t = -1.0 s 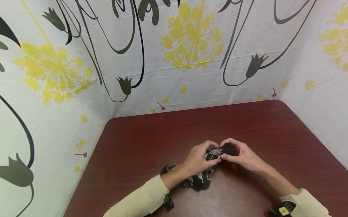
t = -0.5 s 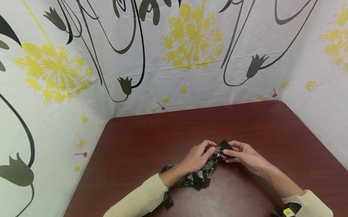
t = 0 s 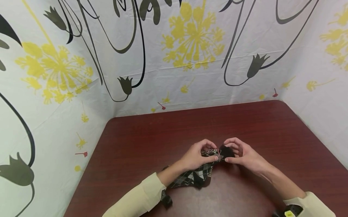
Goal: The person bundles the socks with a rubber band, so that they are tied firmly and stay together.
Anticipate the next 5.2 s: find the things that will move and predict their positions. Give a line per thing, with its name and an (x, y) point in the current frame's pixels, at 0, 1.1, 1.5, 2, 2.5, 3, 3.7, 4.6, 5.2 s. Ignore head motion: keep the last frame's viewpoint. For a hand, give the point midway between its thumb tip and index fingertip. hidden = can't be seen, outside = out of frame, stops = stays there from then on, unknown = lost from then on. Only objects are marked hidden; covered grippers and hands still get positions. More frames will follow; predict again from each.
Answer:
left hand: (220, 153) (219, 167) (222, 158) (221, 157) (221, 158) (222, 157) (219, 161) (220, 149) (216, 146)
right hand: (228, 152) (231, 165) (225, 159) (223, 160) (223, 160) (222, 161) (222, 160) (219, 149) (218, 146)

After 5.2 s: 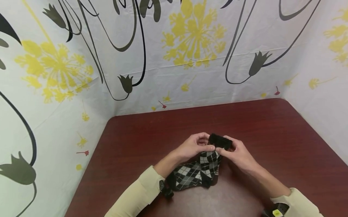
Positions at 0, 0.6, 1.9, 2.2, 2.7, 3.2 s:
black and grey argyle socks: (202, 169) (203, 170) (203, 145) (203, 143) stops
left hand: (217, 145) (213, 166) (178, 140) (177, 137) stops
right hand: (220, 145) (223, 148) (239, 137) (238, 135) (235, 134) (236, 132)

